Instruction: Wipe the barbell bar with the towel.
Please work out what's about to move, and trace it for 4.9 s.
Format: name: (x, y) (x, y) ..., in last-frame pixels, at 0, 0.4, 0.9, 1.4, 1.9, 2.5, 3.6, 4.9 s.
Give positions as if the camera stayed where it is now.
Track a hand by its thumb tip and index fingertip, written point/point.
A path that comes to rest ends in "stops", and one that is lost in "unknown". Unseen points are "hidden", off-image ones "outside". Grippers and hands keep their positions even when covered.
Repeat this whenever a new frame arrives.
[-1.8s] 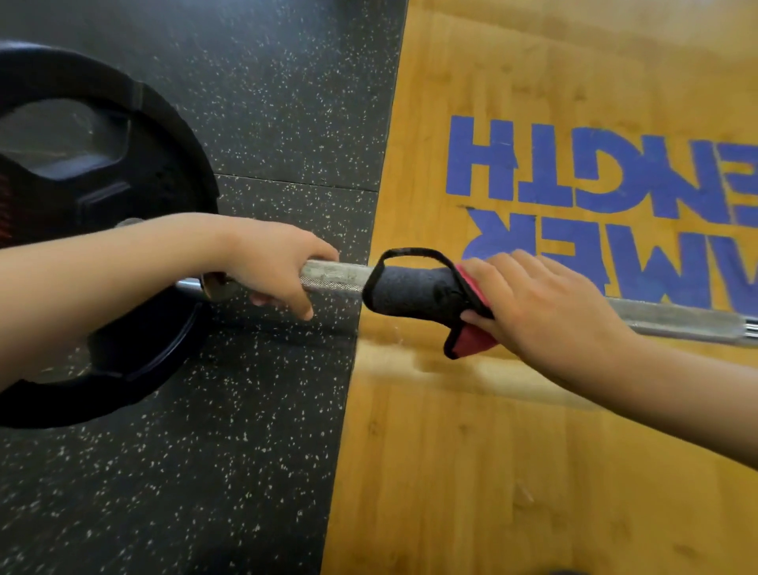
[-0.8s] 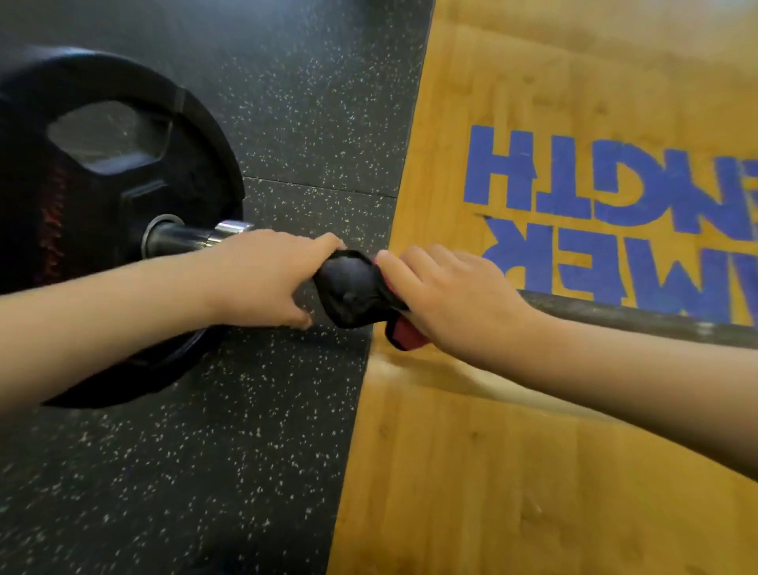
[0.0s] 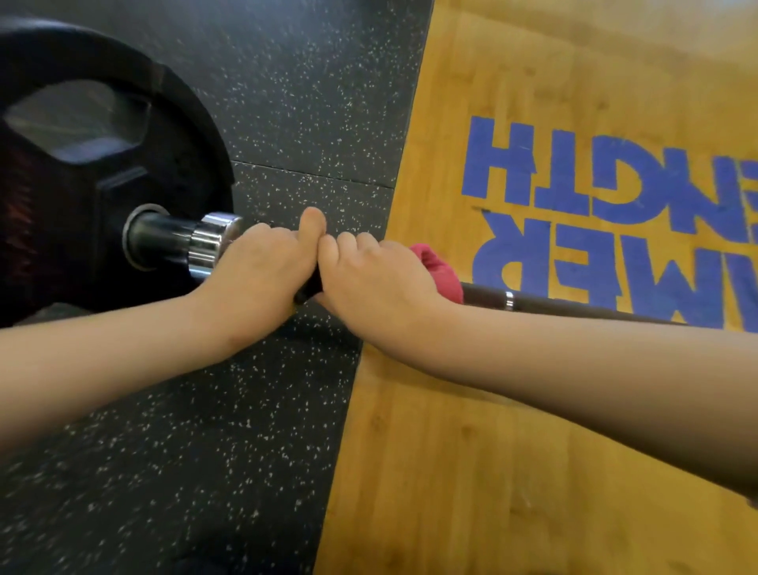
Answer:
pink and black towel: (420, 270) (447, 300) (379, 276) (344, 275) (604, 339) (554, 315) (607, 334) (726, 361)
barbell with black plates: (604, 313) (695, 338) (592, 314) (619, 316) outside outside outside outside
left hand: (309, 278)/(314, 239) (303, 304)/(316, 283) (295, 272)/(301, 247) (293, 286)/(326, 196) (520, 343)/(514, 306) (482, 345)/(483, 328) (472, 340)/(469, 309) (491, 337)/(487, 310)
right hand: (328, 284)/(348, 263) (427, 304)/(440, 261) (304, 284)/(341, 257) (345, 294)/(350, 253) (578, 315)/(585, 295) (497, 278)/(520, 290) (587, 289)/(592, 301) (719, 313)/(735, 340)

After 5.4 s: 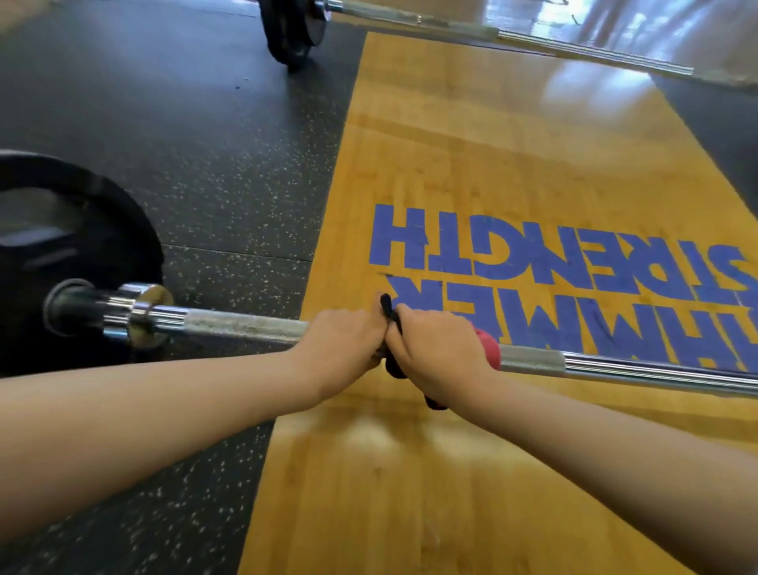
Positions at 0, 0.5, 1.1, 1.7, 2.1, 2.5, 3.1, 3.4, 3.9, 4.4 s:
pink and black towel: (438, 353) (517, 371) (423, 360) (525, 372) (441, 361) (451, 365) (445, 354) (409, 351) (526, 371) (605, 361)
barbell with black plates: (663, 376) (667, 378) (657, 378) (690, 382) (675, 382) (690, 383) (678, 382) (668, 380) (747, 386) outside
left hand: (382, 334)/(391, 288) (372, 375)/(368, 358) (365, 332)/(370, 307) (374, 372)/(373, 352) (370, 327)/(376, 316) (371, 370)/(366, 342) (366, 341)/(373, 304) (379, 348)/(368, 314) (483, 379)/(478, 327) (624, 357)/(612, 344)
right hand: (383, 312)/(402, 332) (501, 331)/(518, 347) (373, 314)/(394, 330) (512, 331)/(529, 349) (388, 318)/(407, 330) (427, 328)/(441, 335) (390, 320)/(408, 334) (366, 328)/(383, 336) (514, 328)/(530, 337) (615, 310)/(618, 324)

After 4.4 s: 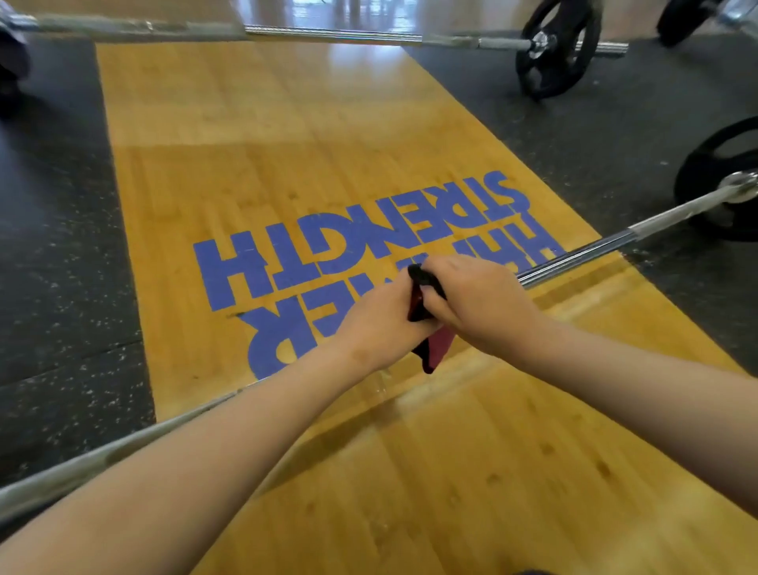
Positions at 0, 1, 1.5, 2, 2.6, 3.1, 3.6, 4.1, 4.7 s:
pink and black towel: (431, 322) (660, 275) (651, 218) (640, 228) (651, 224) (684, 213) (649, 232) (691, 210) (660, 224)
barbell with black plates: (521, 280) (561, 270) (546, 272) (529, 279) (531, 275) (541, 272) (550, 266) (528, 276) (532, 274)
left hand: (444, 311)/(434, 302) (664, 263)/(644, 264) (640, 240)/(628, 218) (604, 240)/(602, 239) (617, 256)/(612, 252) (622, 250)/(616, 238) (623, 257)/(644, 249) (608, 246)/(609, 237) (620, 248)/(612, 244)
right hand: (420, 283)/(430, 287) (686, 221)/(660, 234) (656, 193)/(635, 192) (629, 215)/(635, 224) (628, 219)/(628, 225) (671, 200)/(668, 211) (614, 223)/(617, 229) (674, 199)/(666, 210) (645, 213)/(632, 221)

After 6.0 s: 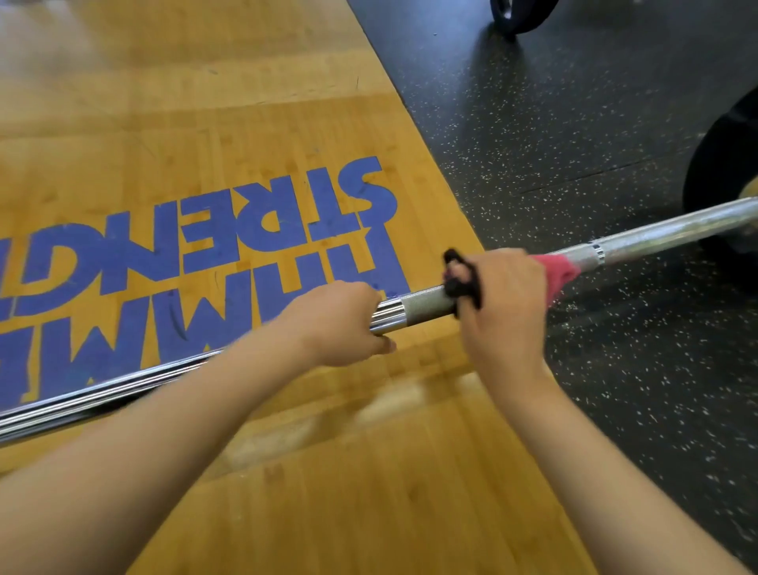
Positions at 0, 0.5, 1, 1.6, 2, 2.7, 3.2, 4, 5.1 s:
pink and black towel: (527, 277) (499, 281) (472, 297) (509, 292) (451, 300) (453, 312) (563, 277) (556, 264) (552, 279)
barbell with black plates: (142, 382) (133, 389) (137, 385) (146, 384) (137, 389) (90, 411) (89, 402) (89, 402) (100, 399)
left hand: (397, 336)/(370, 327) (391, 317)/(373, 307) (403, 348)/(368, 341) (395, 321)/(371, 313) (396, 320)/(376, 312) (388, 339)/(379, 349) (395, 313)/(377, 304) (374, 308)/(370, 295) (404, 340)/(377, 329)
right hand: (466, 268)/(460, 269) (460, 259)/(457, 265) (402, 282)/(403, 288) (443, 281)/(439, 280) (409, 300)/(401, 285) (380, 318)/(379, 295) (516, 259)/(506, 254) (561, 243)/(552, 235) (488, 267)/(479, 267)

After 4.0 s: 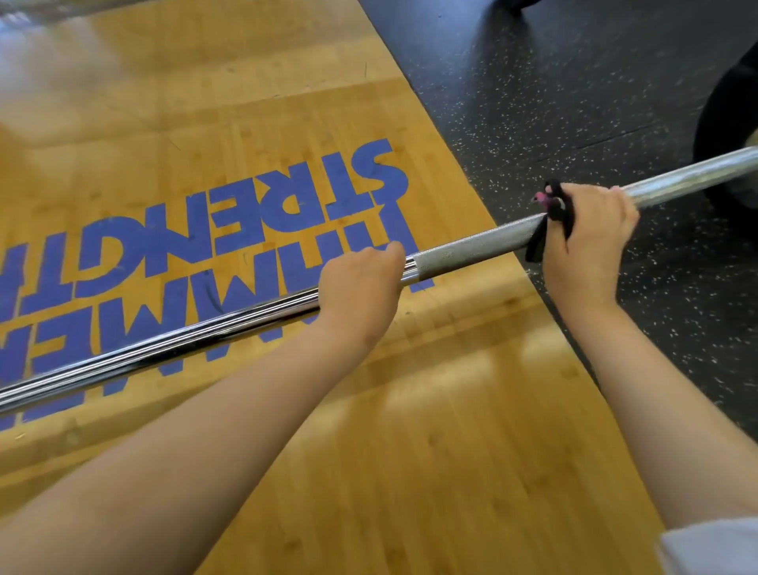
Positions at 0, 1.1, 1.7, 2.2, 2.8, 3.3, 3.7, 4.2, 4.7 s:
pink and black towel: (557, 219) (552, 231) (558, 225) (504, 246) (500, 252) (507, 239) (519, 234) (576, 218) (562, 218)
barbell with black plates: (154, 350) (163, 347) (163, 348) (193, 329) (238, 296) (274, 298) (422, 258) (402, 256) (501, 232)
left hand: (389, 270)/(385, 258) (418, 297)/(393, 288) (438, 286)/(413, 266) (458, 276)/(457, 247) (461, 293)/(446, 239) (480, 249)/(469, 239) (501, 234)/(503, 225) (552, 224)/(553, 210) (537, 221)/(526, 231)
right hand: (559, 198)/(552, 193) (492, 224)/(484, 227) (546, 211)/(538, 204) (461, 246)/(452, 232) (471, 272)/(451, 239) (490, 243)/(464, 227) (503, 228)/(487, 214) (560, 215)/(547, 189) (551, 222)/(568, 215)

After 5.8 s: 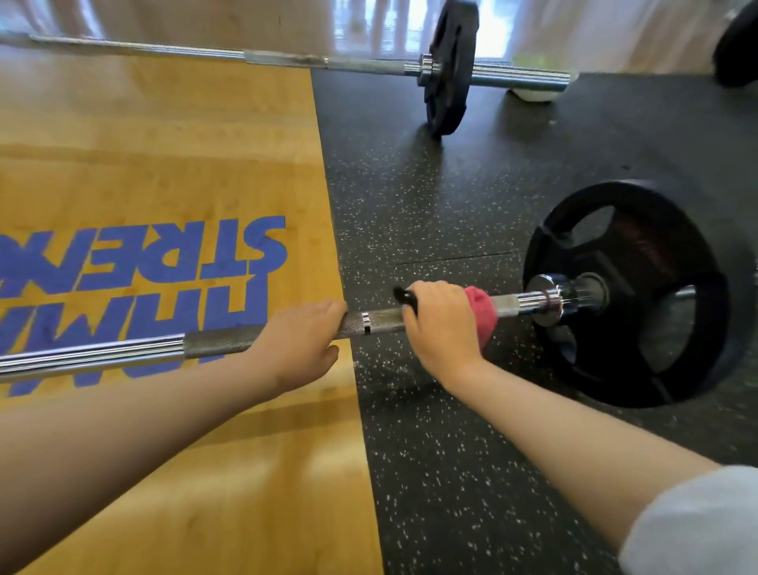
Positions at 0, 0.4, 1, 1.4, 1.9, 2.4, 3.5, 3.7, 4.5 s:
pink and black towel: (468, 313) (430, 321) (423, 319) (497, 326) (394, 319) (507, 310) (409, 320) (418, 320) (393, 317)
barbell with black plates: (118, 353) (134, 352) (120, 348) (135, 352) (95, 352) (115, 352) (102, 355) (104, 354) (97, 349)
left hand: (340, 335)/(343, 318) (339, 329)/(336, 320) (352, 349)/(339, 340) (355, 325)/(345, 318) (357, 350)/(343, 344) (354, 321)/(345, 318) (353, 348)/(349, 345) (361, 338)/(349, 318) (362, 339)/(352, 335)
right hand: (406, 299)/(409, 307) (411, 304)/(412, 303) (367, 320)/(364, 309) (501, 292)/(499, 289) (361, 322)/(355, 309) (480, 296)/(476, 291) (356, 315)/(356, 314) (401, 311)/(392, 304) (374, 315)/(372, 309)

